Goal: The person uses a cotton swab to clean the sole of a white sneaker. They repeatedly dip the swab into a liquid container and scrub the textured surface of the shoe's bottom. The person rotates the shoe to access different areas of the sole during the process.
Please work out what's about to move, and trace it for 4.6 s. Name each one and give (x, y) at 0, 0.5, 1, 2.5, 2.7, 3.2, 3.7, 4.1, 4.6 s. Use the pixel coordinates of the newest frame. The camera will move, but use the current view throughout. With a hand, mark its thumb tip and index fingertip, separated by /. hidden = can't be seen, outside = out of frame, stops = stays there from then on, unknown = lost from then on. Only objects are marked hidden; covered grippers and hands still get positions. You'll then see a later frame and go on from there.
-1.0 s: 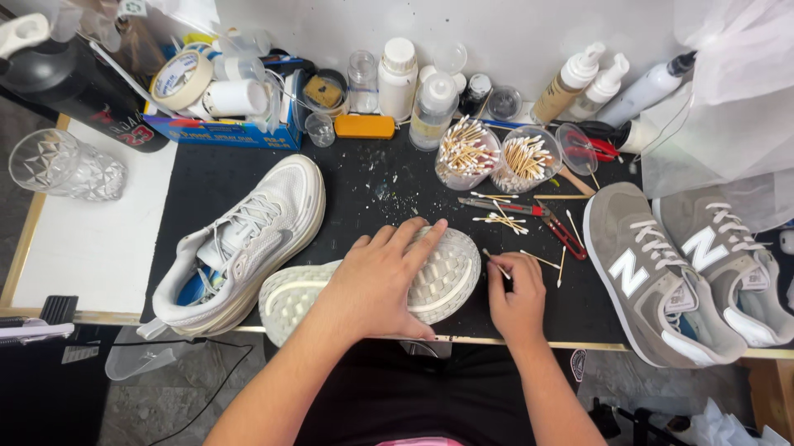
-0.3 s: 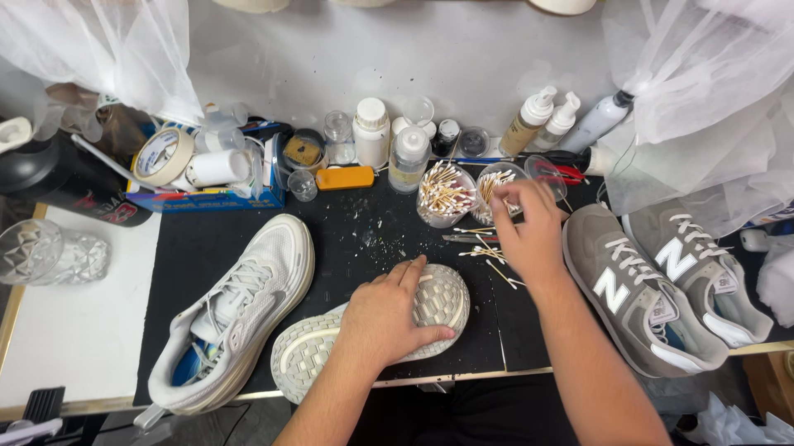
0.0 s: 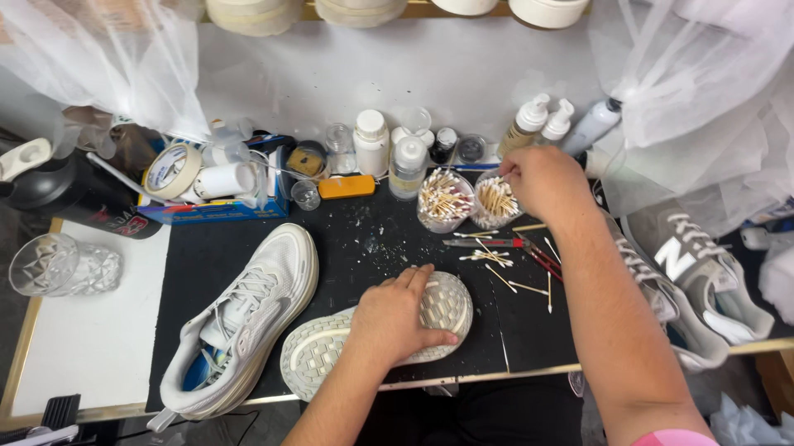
wooden cotton swab: hidden hidden hidden hidden hidden (489, 254) (482, 162) (439, 138) (484, 206)
left hand: (454, 347)/(425, 265) (457, 351)/(436, 269) (462, 356)/(440, 267) (458, 354)/(433, 270) (458, 353)/(432, 271) (459, 351)/(432, 269) (459, 353)/(433, 268) (460, 354)/(432, 269) (461, 325)/(441, 263)
right hand: (508, 173)/(503, 167) (505, 266)/(512, 261) (526, 260)/(525, 249) (473, 180)/(476, 173) (483, 203)/(483, 191) (500, 259)/(502, 254) (467, 169)/(469, 163) (434, 136)/(436, 138) (465, 202)/(462, 204)

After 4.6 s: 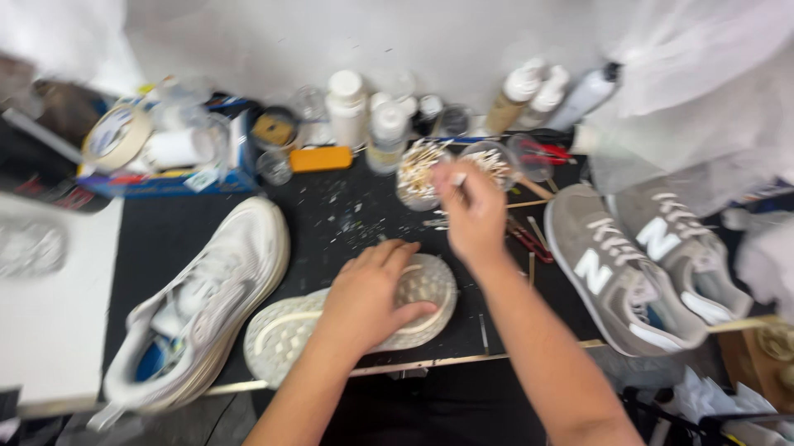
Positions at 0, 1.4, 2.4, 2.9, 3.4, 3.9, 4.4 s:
white sneaker with textured grey sole: (351, 318) (375, 312) (357, 316) stops
wooden cotton swab: (460, 183) (454, 282) (417, 106) (419, 111) (420, 91) (404, 104) (405, 109)
left hand: (433, 310)/(414, 244) (388, 320)/(380, 296) (423, 286)/(397, 248) (421, 287)/(395, 252) stops
right hand: (440, 179)/(438, 180) (454, 286)/(445, 273) (422, 108)/(416, 104) (416, 110)/(412, 112) (418, 97)/(409, 85) (391, 131)/(389, 107) (389, 134)/(389, 115)

